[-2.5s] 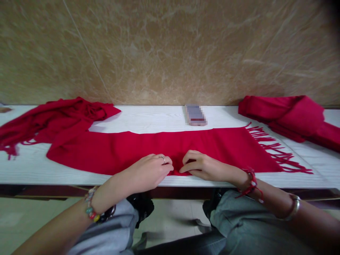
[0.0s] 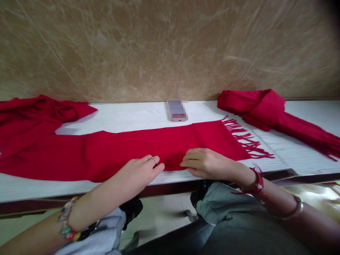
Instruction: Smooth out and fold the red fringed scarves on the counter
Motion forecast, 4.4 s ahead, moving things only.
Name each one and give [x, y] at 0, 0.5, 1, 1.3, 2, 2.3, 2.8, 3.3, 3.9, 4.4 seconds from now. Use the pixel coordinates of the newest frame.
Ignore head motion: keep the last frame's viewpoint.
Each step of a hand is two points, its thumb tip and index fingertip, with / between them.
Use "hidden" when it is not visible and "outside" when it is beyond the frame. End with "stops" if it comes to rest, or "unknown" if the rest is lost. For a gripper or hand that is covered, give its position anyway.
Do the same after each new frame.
long red fringed scarf: [135, 147] [137, 144] [133, 143] [133, 145] [118, 144] [128, 140] [135, 147] [134, 148] [135, 149] [132, 146]
left hand: [149, 170]/[162, 169] [150, 163]/[155, 166] [161, 160]/[162, 156] [163, 159]/[172, 156] [166, 142]/[165, 131] [164, 160]/[167, 142] [154, 166]/[156, 169] [159, 176]/[164, 170] [158, 187]/[164, 169] [150, 204]/[164, 169]
right hand: [187, 169]/[181, 169] [181, 164]/[179, 165] [183, 169]/[177, 168] [183, 169]/[177, 168] [181, 170]/[176, 169] [183, 168]/[177, 167] [184, 165]/[184, 168] [178, 172]/[173, 171] [177, 156]/[166, 156] [171, 145]/[159, 144]

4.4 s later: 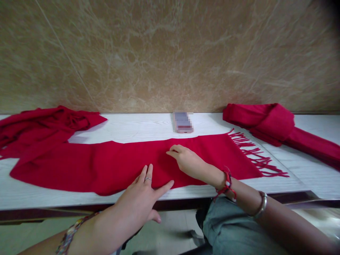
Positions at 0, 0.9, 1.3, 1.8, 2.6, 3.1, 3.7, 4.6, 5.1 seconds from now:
long red fringed scarf: [139, 157] [135, 159] [138, 159] [144, 181] [135, 164] [150, 148] [197, 137] [214, 137] [196, 144]
left hand: [155, 221]/[170, 182] [152, 220]/[172, 183] [172, 193]/[173, 183] [156, 165]/[159, 153] [147, 144]/[147, 145] [160, 126]/[164, 123] [212, 112]/[216, 110] [215, 166]/[213, 154] [178, 151]/[186, 150]
right hand: [178, 158]/[165, 155] [178, 161]/[169, 163] [184, 179]/[178, 179] [191, 189]/[185, 186] [150, 185]/[152, 191] [172, 165]/[170, 170] [262, 151]/[244, 151] [257, 166]/[245, 163] [241, 159]/[236, 162]

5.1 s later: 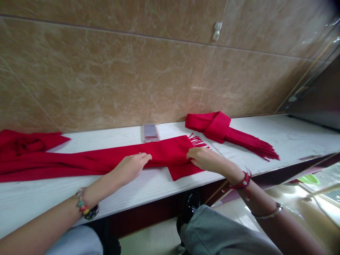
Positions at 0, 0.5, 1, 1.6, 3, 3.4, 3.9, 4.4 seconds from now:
long red fringed scarf: [157, 152] [151, 151] [147, 150] [149, 151] [148, 158] [148, 159] [149, 160] [143, 161]
left hand: [141, 161]/[150, 159] [147, 174]/[148, 169] [165, 167]/[165, 167] [164, 167]/[165, 170] [170, 171]/[172, 172] [173, 176]/[177, 175] [174, 179]/[182, 175] [181, 183]/[183, 168]
right hand: [192, 158]/[189, 162] [180, 165]/[180, 168] [182, 164]/[181, 164] [186, 164]/[184, 166] [196, 166]/[192, 168] [203, 166]/[201, 171] [206, 163]/[203, 166] [168, 147]/[164, 142]

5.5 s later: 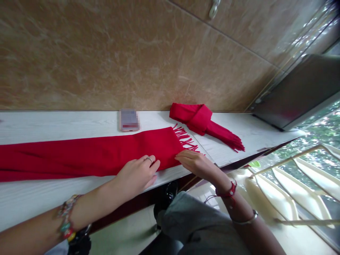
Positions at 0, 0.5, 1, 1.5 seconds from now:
left hand: [150, 172]/[157, 164] [156, 161]/[161, 161] [152, 163]/[156, 163] [153, 167]/[157, 167]

